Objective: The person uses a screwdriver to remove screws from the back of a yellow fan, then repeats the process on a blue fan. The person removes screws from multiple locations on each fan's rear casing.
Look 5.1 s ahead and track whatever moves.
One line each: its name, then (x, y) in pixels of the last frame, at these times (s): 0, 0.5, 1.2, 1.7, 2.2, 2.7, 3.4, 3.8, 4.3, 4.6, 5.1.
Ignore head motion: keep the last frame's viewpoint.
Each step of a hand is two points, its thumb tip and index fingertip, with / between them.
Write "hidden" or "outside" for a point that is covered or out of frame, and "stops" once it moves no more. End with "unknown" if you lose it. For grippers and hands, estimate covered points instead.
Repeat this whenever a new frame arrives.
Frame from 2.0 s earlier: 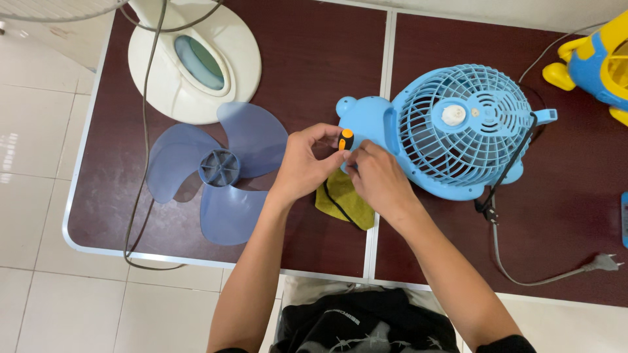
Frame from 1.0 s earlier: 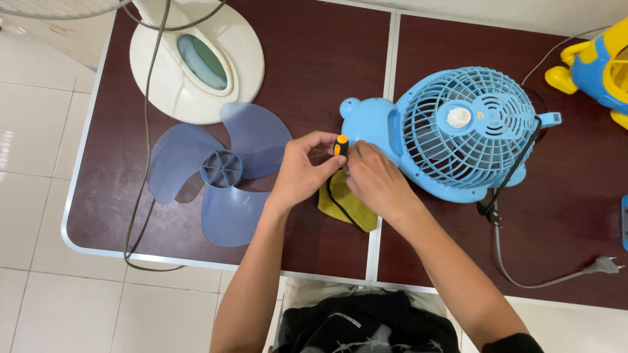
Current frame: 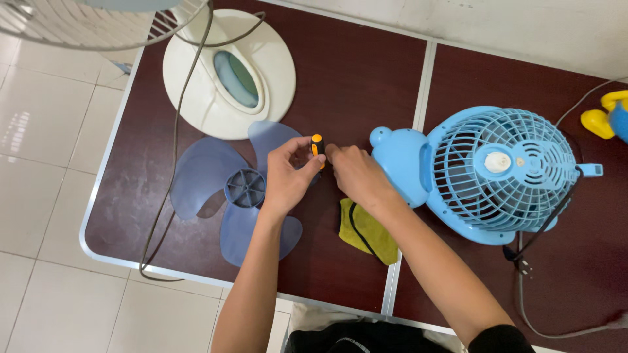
black and orange screwdriver: (318, 147) (385, 112) (395, 113) (401, 117) (400, 120) (395, 120) (397, 118) (398, 123) stops
left hand: (323, 157)/(319, 143) (383, 124)/(391, 92) (390, 119)/(411, 97) (404, 124)/(421, 102) (405, 125)/(415, 109) (413, 128)/(402, 108) (414, 122)/(397, 112) (395, 124)/(415, 105) (411, 131)/(389, 117) (398, 124)/(416, 106) (411, 133)/(408, 106)
right hand: (339, 165)/(333, 157) (398, 125)/(391, 113) (397, 130)/(391, 123) (382, 142)/(392, 131) (388, 144)/(394, 137) (384, 143)/(390, 138) (386, 143)/(392, 130) (392, 140)/(390, 134) (388, 140)/(393, 128) (392, 137)/(389, 130) (389, 141)/(393, 124)

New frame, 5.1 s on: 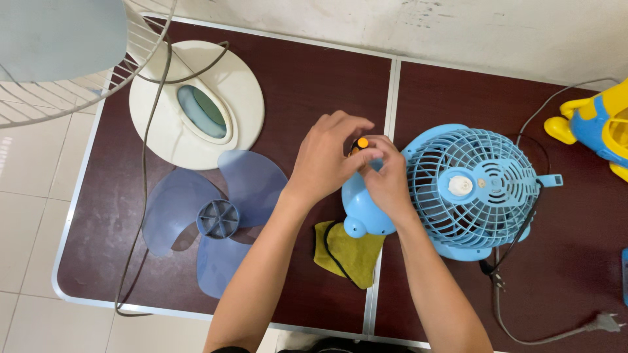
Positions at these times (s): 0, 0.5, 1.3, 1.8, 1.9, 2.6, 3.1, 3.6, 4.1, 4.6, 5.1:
black and orange screwdriver: (359, 146) (360, 140) (363, 140) (360, 141) (360, 141) (363, 144) (364, 142) (366, 144) (379, 139) stops
left hand: (371, 154)/(366, 128) (364, 148)/(363, 128) (371, 148)/(354, 136) (367, 143)/(372, 135) (371, 146)/(365, 136) (371, 154)/(364, 136) (361, 155)/(376, 128) (373, 155)/(360, 133) (344, 165)/(352, 158) (343, 160)/(346, 158) (346, 161)/(351, 150)
right hand: (356, 160)/(358, 143) (350, 161)/(360, 144) (353, 159)/(364, 141) (358, 153)/(353, 140) (355, 159)/(358, 139) (353, 161)/(362, 142) (361, 154)/(358, 143) (358, 158)/(359, 145) (370, 149)/(373, 139) stops

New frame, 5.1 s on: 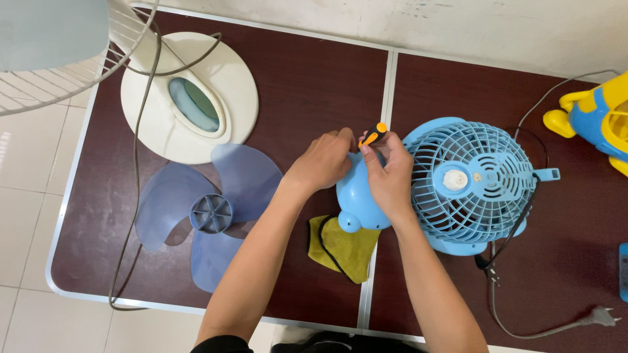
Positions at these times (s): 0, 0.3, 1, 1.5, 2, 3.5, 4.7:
black and orange screwdriver: (373, 135) (372, 137) (371, 136) (387, 138) (400, 188) (394, 211) (390, 207)
left hand: (342, 158)/(347, 147) (338, 153)/(343, 144) (308, 136)/(313, 129) (352, 158)/(356, 142) (403, 205)/(409, 176) (397, 222)/(411, 205) (405, 219)/(386, 204)
right hand: (363, 147)/(365, 139) (363, 146)/(365, 140) (361, 147)/(364, 140) (377, 151)/(381, 139) (392, 202)/(395, 190) (381, 217)/(387, 195) (383, 216)/(387, 195)

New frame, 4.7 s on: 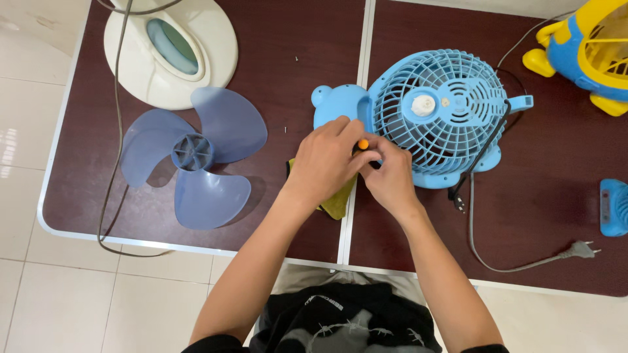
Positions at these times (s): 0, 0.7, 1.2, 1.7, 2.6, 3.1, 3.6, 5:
left hand: (374, 154)/(355, 139) (361, 155)/(373, 140) (382, 156)/(356, 138) (363, 150)/(368, 138) (366, 150)/(364, 136) (368, 146)/(376, 126) (376, 153)/(363, 138) (370, 155)/(352, 140)

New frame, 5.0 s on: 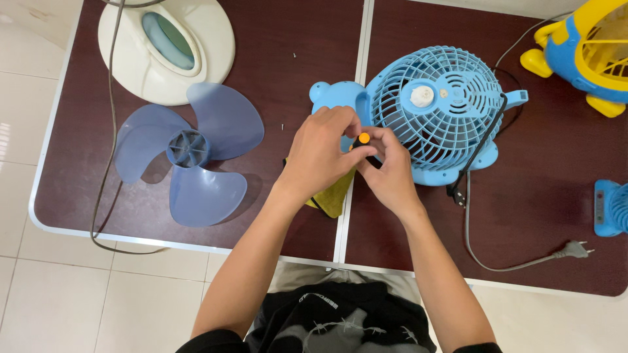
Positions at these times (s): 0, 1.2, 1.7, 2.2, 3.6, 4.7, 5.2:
black and orange screwdriver: (361, 141) (358, 137) (365, 139) (362, 139) (284, 105) (247, 114) (320, 88)
left hand: (371, 150)/(353, 135) (355, 147)/(367, 125) (358, 150)/(375, 125) (362, 149)/(366, 129) (287, 107)/(277, 85) (248, 113)/(240, 97) (323, 87)/(325, 58)
right hand: (353, 156)/(361, 134) (358, 152)/(360, 134) (359, 153)/(355, 136) (368, 152)/(363, 132) (328, 123)/(325, 117) (293, 129)/(281, 124) (327, 123)/(321, 92)

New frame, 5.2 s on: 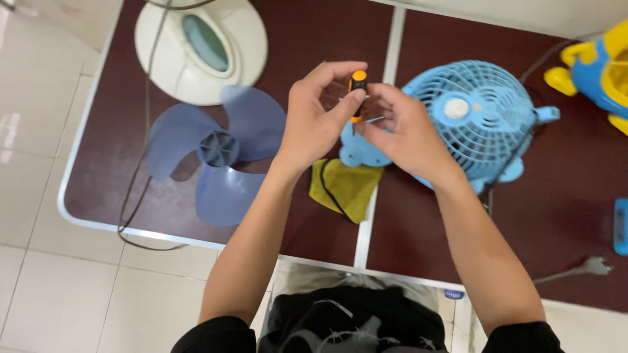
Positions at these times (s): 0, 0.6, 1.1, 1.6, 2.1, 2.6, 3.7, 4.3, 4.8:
black and orange screwdriver: (357, 95) (466, 141) (438, 139) (433, 148) (436, 153) (435, 153) (429, 150) (427, 159) (432, 150)
left hand: (361, 95)/(365, 66) (473, 153)/(488, 129) (440, 148)/(457, 128) (428, 155)/(454, 141) (421, 157)/(454, 145) (436, 161)/(450, 146) (439, 164)/(432, 149) (426, 158)/(454, 148) (450, 163)/(435, 142)
right hand: (361, 130)/(356, 99) (445, 149)/(461, 132) (428, 156)/(441, 146) (423, 162)/(440, 156) (420, 165)/(442, 159) (425, 165)/(439, 157) (415, 168)/(440, 159) (427, 165)/(431, 153) (424, 165)/(432, 152)

